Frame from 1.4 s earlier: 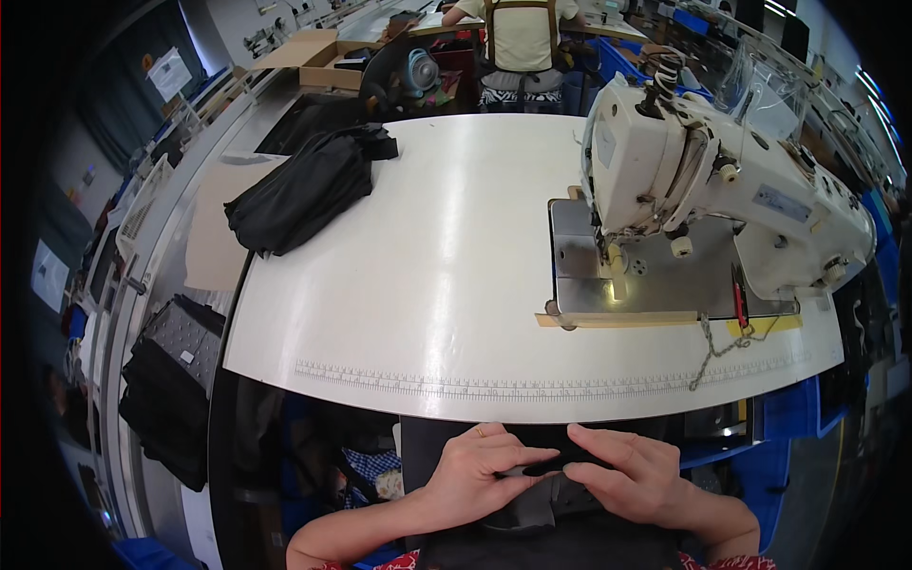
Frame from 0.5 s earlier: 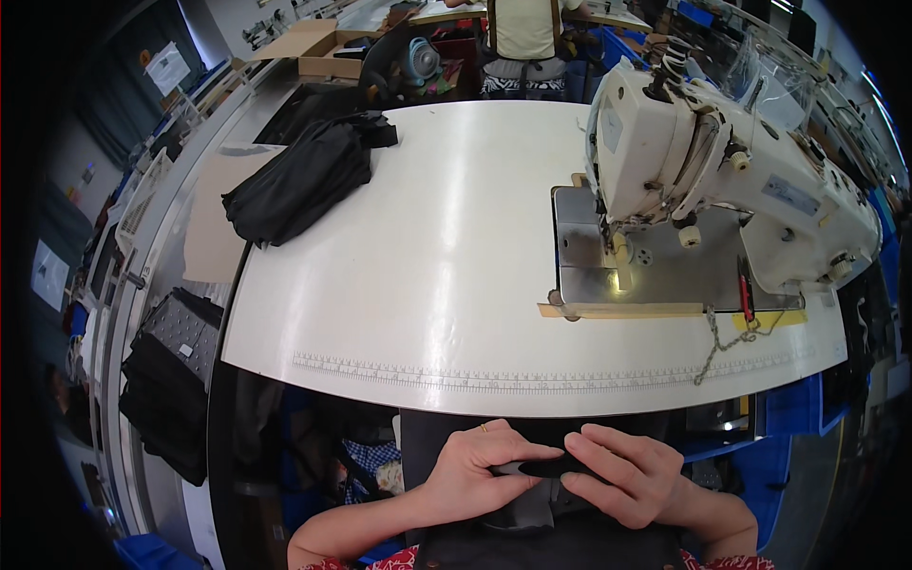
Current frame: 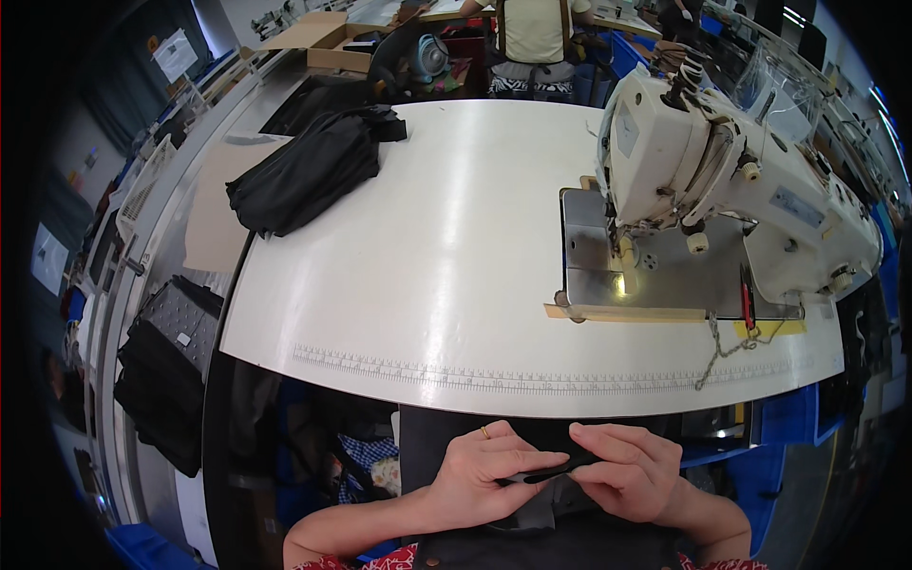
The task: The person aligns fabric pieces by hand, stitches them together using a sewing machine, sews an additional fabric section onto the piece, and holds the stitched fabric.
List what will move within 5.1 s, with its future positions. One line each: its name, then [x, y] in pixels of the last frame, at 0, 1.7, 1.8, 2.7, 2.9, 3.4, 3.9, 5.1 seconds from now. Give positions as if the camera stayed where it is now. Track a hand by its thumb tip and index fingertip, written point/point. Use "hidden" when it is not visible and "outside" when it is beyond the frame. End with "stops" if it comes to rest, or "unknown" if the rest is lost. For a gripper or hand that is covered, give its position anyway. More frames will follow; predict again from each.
grey and black studded fabric piece: [542, 493] [455, 330] [468, 327] [523, 289] [526, 304] [520, 291] stops
left hand: [543, 480]/[566, 455] [505, 257]/[527, 248] [531, 258]/[544, 252] [593, 247]/[611, 214] [594, 265]/[604, 245] [578, 280]/[597, 261] [597, 289]/[609, 268] [595, 290]/[604, 265]
right hand: [575, 471]/[582, 457] [530, 327]/[511, 350] [544, 320]/[524, 340] [604, 304]/[599, 329] [598, 297]/[595, 325] [601, 296]/[600, 328] [601, 299]/[604, 334] [698, 302]/[718, 327]

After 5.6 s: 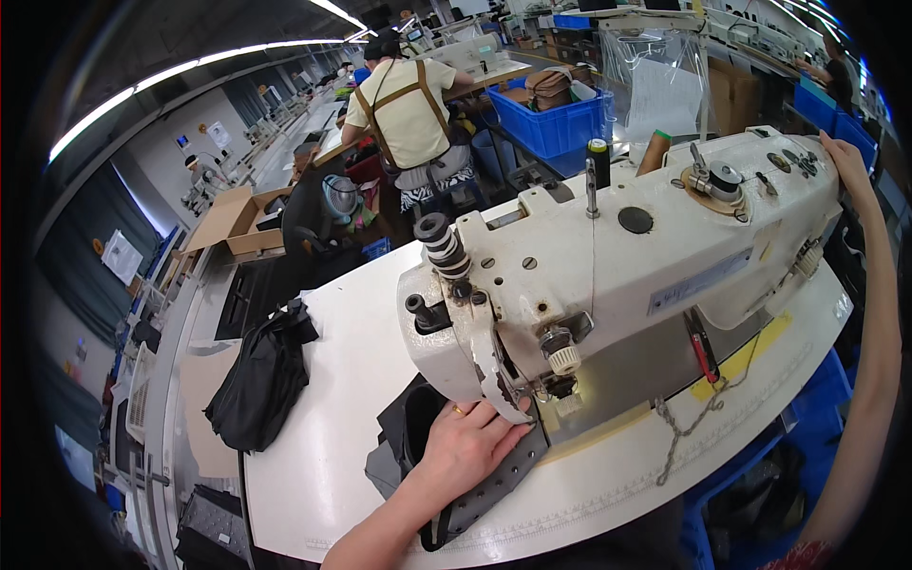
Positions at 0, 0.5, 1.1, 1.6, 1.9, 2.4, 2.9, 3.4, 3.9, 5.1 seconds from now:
grey and black studded fabric piece: [453, 459] [462, 454] [455, 418] [456, 424] [454, 451] [451, 459] [453, 462] [451, 466] [451, 463] [457, 448]
left hand: [525, 428]/[526, 402] [529, 425]/[528, 402] [504, 418]/[510, 395] [505, 421]/[510, 397] [512, 431]/[516, 411] [515, 435]/[520, 420] [514, 432]/[520, 414] [495, 447]/[527, 426] [493, 448]/[527, 430] [530, 447]/[533, 428]
right hand: [818, 134]/[819, 146] [849, 179]/[839, 180] [557, 428]/[545, 412] [537, 414]/[534, 402] [557, 416]/[548, 409] [569, 423]/[554, 420] [566, 433]/[538, 423] [567, 443]/[557, 435] [566, 439]/[547, 436] [583, 416]/[553, 418]

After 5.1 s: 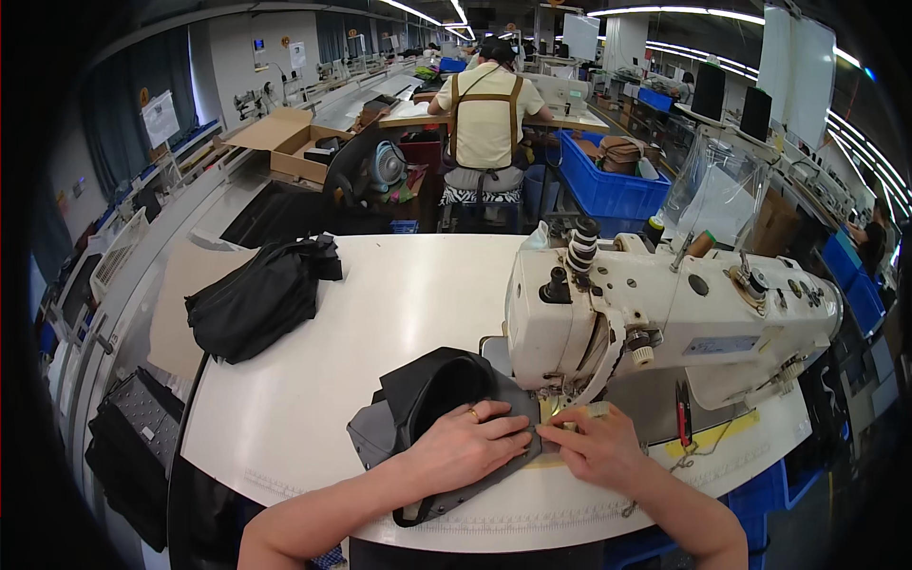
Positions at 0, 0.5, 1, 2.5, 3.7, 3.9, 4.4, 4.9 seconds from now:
grey and black studded fabric piece: [445, 432] [441, 420] [445, 406] [442, 375] [431, 386] [395, 460] [329, 459] [420, 478]
left hand: [516, 452]/[524, 436] [513, 439]/[526, 422] [512, 424]/[526, 408] [506, 422]/[519, 404] [454, 455]/[465, 452] [422, 507]/[438, 496] [268, 446]/[331, 408] [418, 499]/[446, 461]
right hand: [568, 441]/[544, 432] [564, 431]/[543, 415] [564, 422]/[544, 401] [556, 429]/[538, 411] [547, 459]/[522, 451] [448, 447]/[438, 387] [441, 538]/[416, 502] [480, 478]/[468, 442]

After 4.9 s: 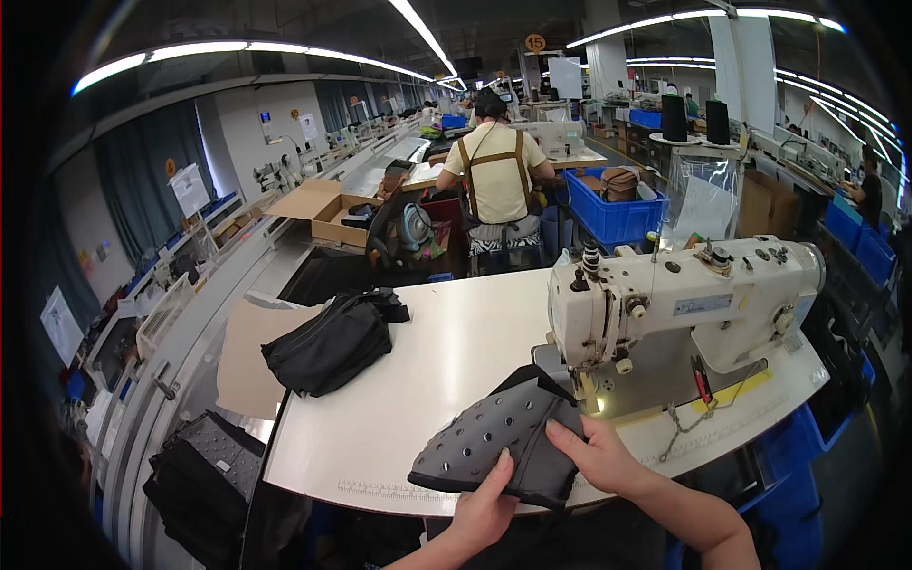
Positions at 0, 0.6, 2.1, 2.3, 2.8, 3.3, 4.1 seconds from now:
grey and black studded fabric piece: [503, 445] [507, 480] [551, 475] [553, 474] [548, 480] [546, 482] [553, 477]
left hand: [505, 457]/[520, 433] [493, 491]/[471, 447] [563, 486]/[568, 465] [563, 485]/[571, 464] [550, 482]/[557, 461] [538, 498]/[552, 463] [539, 502]/[558, 468]
right hand: [549, 430]/[535, 413] [553, 485]/[540, 454] [597, 475]/[586, 466] [596, 480]/[585, 470] [591, 479]/[575, 476] [585, 485]/[573, 482] [585, 489]/[571, 484]

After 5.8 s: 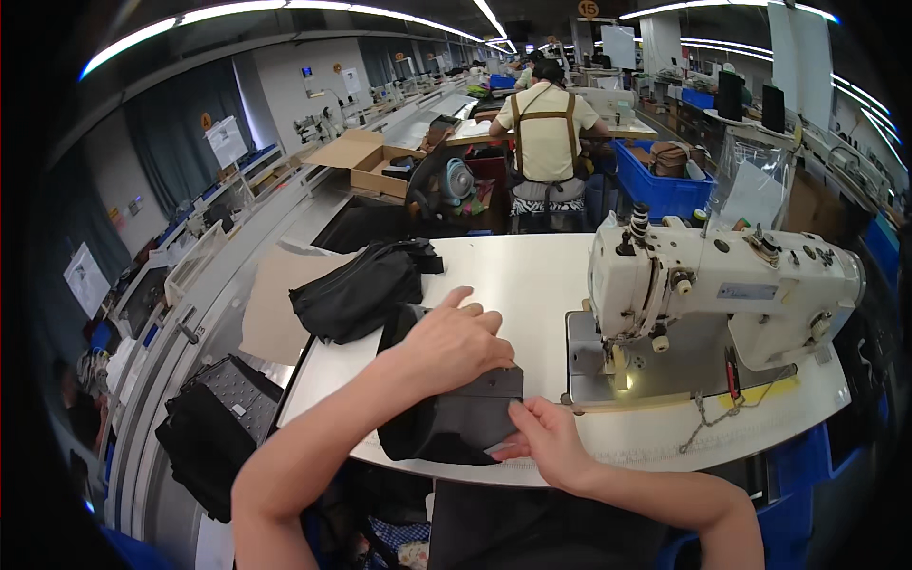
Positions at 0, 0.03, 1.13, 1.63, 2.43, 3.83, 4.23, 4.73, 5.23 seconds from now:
grey and black studded fabric piece: [453, 396] [460, 395] [541, 384] stops
left hand: [508, 366]/[504, 361] [520, 366]/[515, 360] [580, 375]/[587, 366] [586, 385]/[598, 367] [584, 384]/[600, 365] [583, 386]/[600, 372] [587, 385]/[598, 373] [579, 389]/[589, 380] [570, 385]/[589, 377]
right hand: [515, 404]/[506, 414] [521, 401]/[510, 413] [596, 387]/[594, 410] [594, 388]/[595, 412] [595, 388]/[595, 411] [598, 384]/[598, 411] [637, 386]/[631, 383] [617, 399]/[605, 381] [624, 394]/[617, 386]

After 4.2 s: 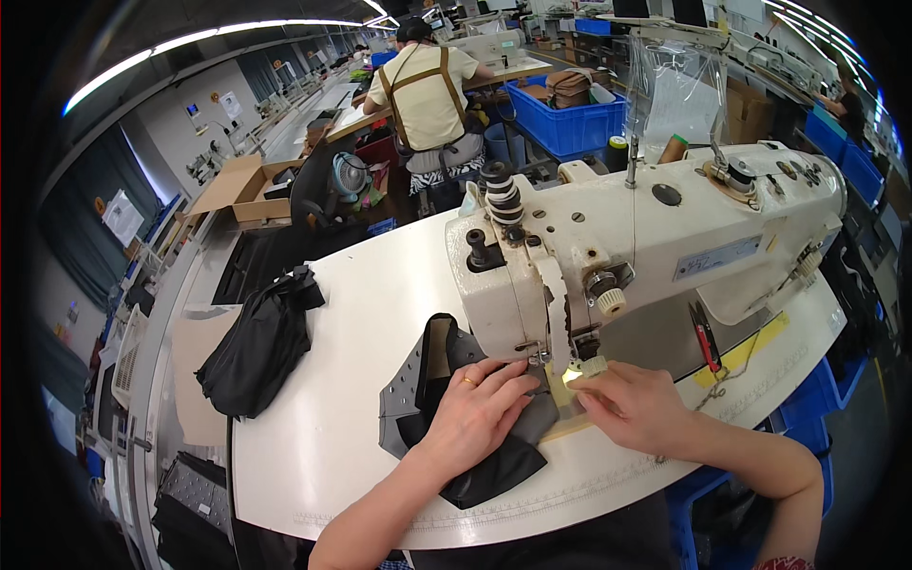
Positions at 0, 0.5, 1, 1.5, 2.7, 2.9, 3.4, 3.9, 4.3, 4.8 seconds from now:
grey and black studded fabric piece: [463, 416] [462, 419] [462, 417] [461, 424] [461, 427] [462, 424] [462, 409] [463, 406] [461, 397] [456, 388]
left hand: [527, 401]/[536, 384] [517, 406]/[527, 393] [506, 402]/[526, 389] [511, 397]/[521, 386] [498, 406]/[529, 395] [510, 398]/[531, 382] [508, 403]/[531, 383] [514, 398]/[533, 380] [513, 384]/[528, 367] [507, 378]/[515, 364]
right hand: [587, 396]/[581, 390] [570, 405]/[548, 390] [577, 398]/[565, 393] [572, 404]/[557, 389] [573, 413]/[552, 403] [576, 413]/[555, 404] [578, 407]/[558, 401] [581, 390]/[552, 380] [577, 384]/[553, 365] [569, 398]/[548, 388]

